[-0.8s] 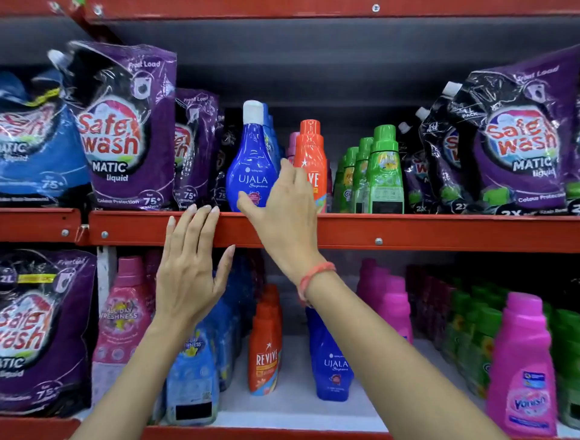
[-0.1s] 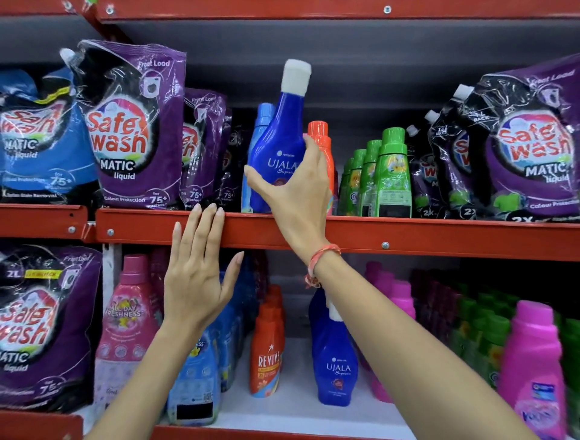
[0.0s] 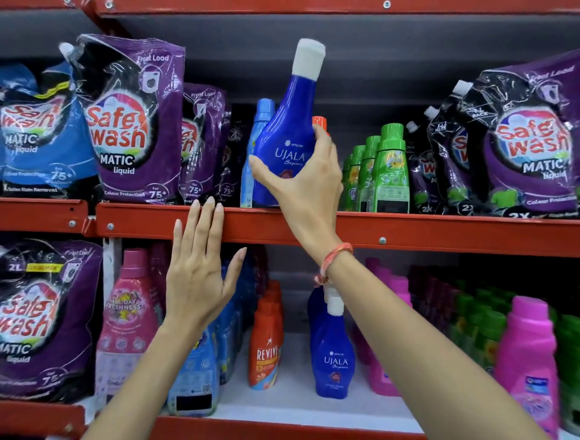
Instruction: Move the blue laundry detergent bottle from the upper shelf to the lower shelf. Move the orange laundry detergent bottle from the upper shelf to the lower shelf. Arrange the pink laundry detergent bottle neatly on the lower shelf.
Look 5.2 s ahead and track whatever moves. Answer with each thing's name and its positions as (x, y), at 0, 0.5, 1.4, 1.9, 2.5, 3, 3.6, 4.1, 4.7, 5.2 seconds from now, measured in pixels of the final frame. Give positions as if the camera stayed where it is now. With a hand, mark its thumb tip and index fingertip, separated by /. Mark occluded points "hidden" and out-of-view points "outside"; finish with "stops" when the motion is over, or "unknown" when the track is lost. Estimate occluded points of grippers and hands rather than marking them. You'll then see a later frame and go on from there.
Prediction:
dark blue Ujala bottle with white cap: (289, 134) (335, 259) (346, 369) stops
orange Revive bottle: (320, 124) (320, 124) (320, 124) (320, 124) (320, 124) (334, 153) (320, 305) (279, 365) (273, 367) (273, 367)
left hand: (239, 244)/(216, 204) (261, 329)/(242, 287) (262, 408)/(250, 368) (260, 408)/(243, 382) (260, 403)/(238, 399) (258, 406)/(238, 397) (278, 429)/(240, 410) (279, 428)/(239, 404) (279, 428)/(242, 405) (281, 429)/(240, 415)
right hand: (251, 155)/(309, 125) (300, 284)/(347, 245) (321, 397)/(357, 352) (331, 336)/(360, 309) (310, 182)/(350, 155) (317, 170)/(331, 174) (301, 330)/(318, 303) (266, 384)/(286, 360) (277, 388)/(291, 360) (458, 402)/(505, 380)

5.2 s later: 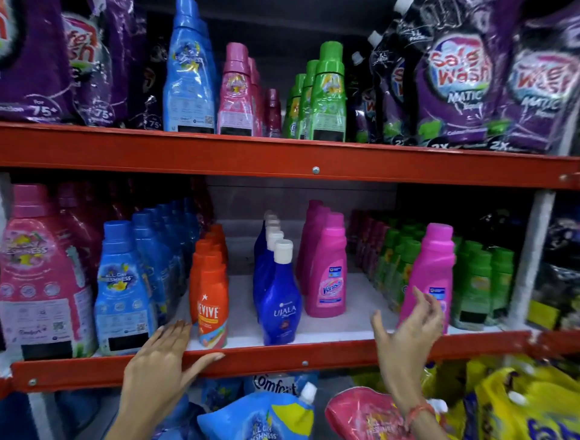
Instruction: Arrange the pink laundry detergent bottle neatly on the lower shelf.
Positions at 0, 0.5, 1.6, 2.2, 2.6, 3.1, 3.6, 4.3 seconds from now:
orange Revive bottle: (212, 302) (212, 302) (212, 302) (212, 302) (198, 303) stops
pink Vanish bottle: (430, 279) (428, 281) (339, 282) stops
left hand: (219, 353)/(181, 348) (218, 352)/(181, 348) (199, 333)/(191, 329) (171, 287)/(211, 301) (153, 296)/(195, 309) (152, 302)/(191, 308) (218, 303)/(239, 298) (240, 285)/(270, 298)
right hand: (375, 313)/(413, 292) (399, 306)/(452, 301) (333, 296)/(369, 275) (229, 306)/(220, 329) (222, 296)/(209, 316) (216, 292)/(200, 325) (297, 289)/(286, 287) (295, 291)/(293, 296)

